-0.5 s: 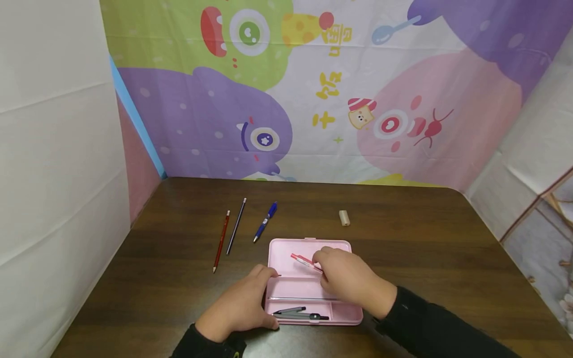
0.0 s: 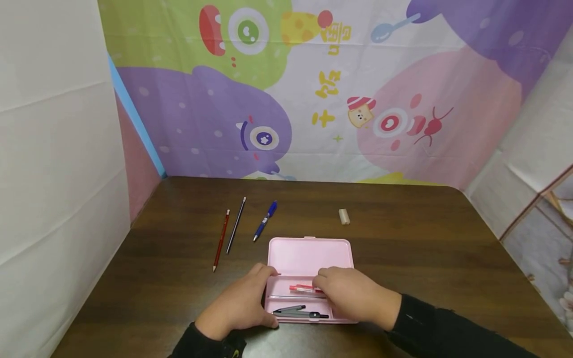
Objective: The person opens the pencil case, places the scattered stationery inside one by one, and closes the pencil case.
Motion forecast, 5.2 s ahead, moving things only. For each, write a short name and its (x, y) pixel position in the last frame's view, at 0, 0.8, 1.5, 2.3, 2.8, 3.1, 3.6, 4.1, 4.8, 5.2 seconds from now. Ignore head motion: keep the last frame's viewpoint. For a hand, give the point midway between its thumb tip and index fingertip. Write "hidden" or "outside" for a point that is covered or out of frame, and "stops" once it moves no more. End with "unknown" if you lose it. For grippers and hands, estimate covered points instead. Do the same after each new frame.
beige eraser: (344, 217) (344, 217) (344, 217) (343, 218) (342, 214) (340, 214) (336, 218) (341, 217) (353, 245) (349, 264)
right hand: (316, 291) (311, 292) (313, 276) (345, 207) (339, 214) (336, 213) (333, 217) (336, 217) (347, 244) (342, 263)

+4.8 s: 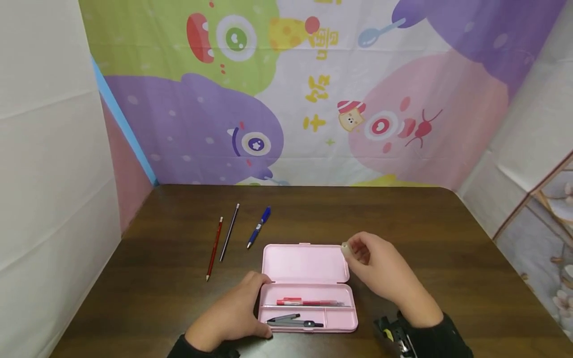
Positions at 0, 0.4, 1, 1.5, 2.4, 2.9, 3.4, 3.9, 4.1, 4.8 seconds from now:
beige eraser: (346, 250) (342, 269) (333, 296) (339, 306) (338, 317) stops
right hand: (340, 249) (336, 268) (326, 292) (329, 303) (331, 310) (329, 310) (329, 311) (329, 310) (327, 310) (335, 297)

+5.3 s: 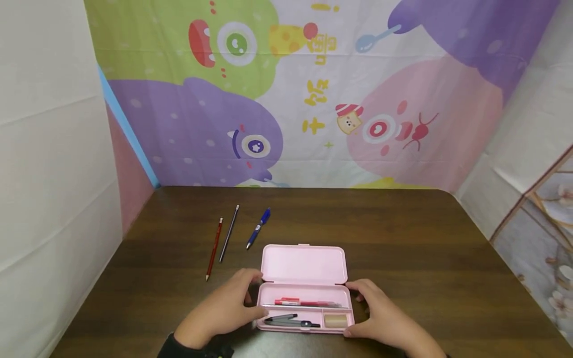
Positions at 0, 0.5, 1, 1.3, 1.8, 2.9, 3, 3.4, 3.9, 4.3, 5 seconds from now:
red pencil: (214, 250) (214, 250) (214, 250) (214, 250) (211, 246) (233, 243) (238, 243) (263, 254) (284, 277) (294, 290) (310, 293)
left hand: (264, 288) (239, 260) (212, 241) (210, 243) (207, 251) (229, 245) (235, 246) (257, 255) (276, 276) (287, 288) (302, 289)

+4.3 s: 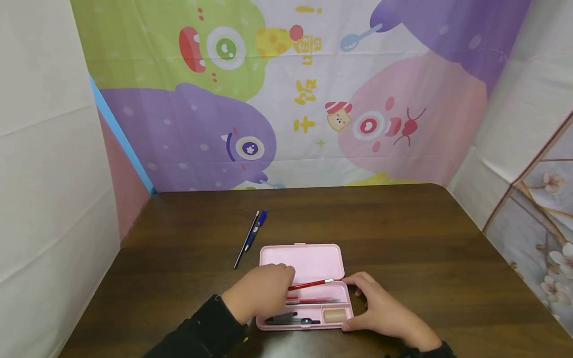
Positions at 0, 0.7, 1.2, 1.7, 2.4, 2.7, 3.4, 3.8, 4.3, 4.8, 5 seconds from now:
red pencil: (293, 288) (308, 291) (305, 296) (303, 300) stops
dark blue pencil: (246, 240) (246, 240) (246, 240) (246, 240) (246, 240) (246, 240) (246, 240) (245, 234) (241, 230) (241, 228) (247, 226)
left hand: (286, 288) (301, 288) (298, 295) (296, 295) (285, 270) (267, 249) (248, 236) (242, 246) (236, 247) (236, 243) (241, 241)

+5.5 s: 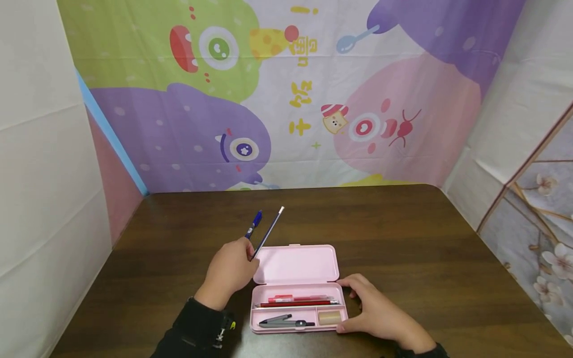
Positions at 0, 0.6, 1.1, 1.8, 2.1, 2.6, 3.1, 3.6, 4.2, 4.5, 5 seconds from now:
dark blue pencil: (261, 246) (269, 253) (280, 259) (294, 273) (299, 279) (298, 294) (297, 294) (295, 292) (296, 287) (296, 291) (297, 292)
left hand: (253, 255) (265, 261) (271, 266) (277, 273) (280, 277) (279, 290) (276, 288) (267, 285) (272, 283) (273, 283) (278, 276)

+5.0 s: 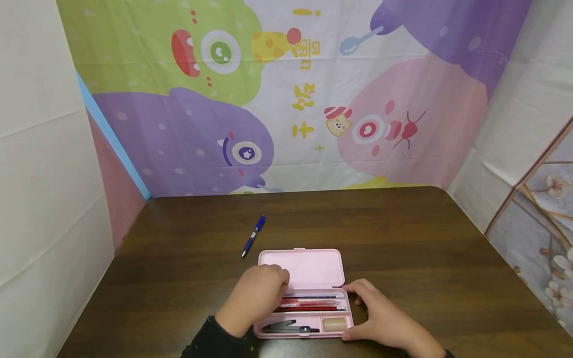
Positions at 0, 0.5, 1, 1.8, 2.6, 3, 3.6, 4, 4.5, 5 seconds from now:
blue pen: (253, 236) (253, 236) (253, 236) (254, 236) (257, 237) (259, 239) (273, 256) (281, 264) (296, 274) (296, 284)
left hand: (282, 282) (261, 267) (255, 257) (249, 241) (246, 241) (246, 244) (259, 260) (263, 269) (274, 272) (280, 279)

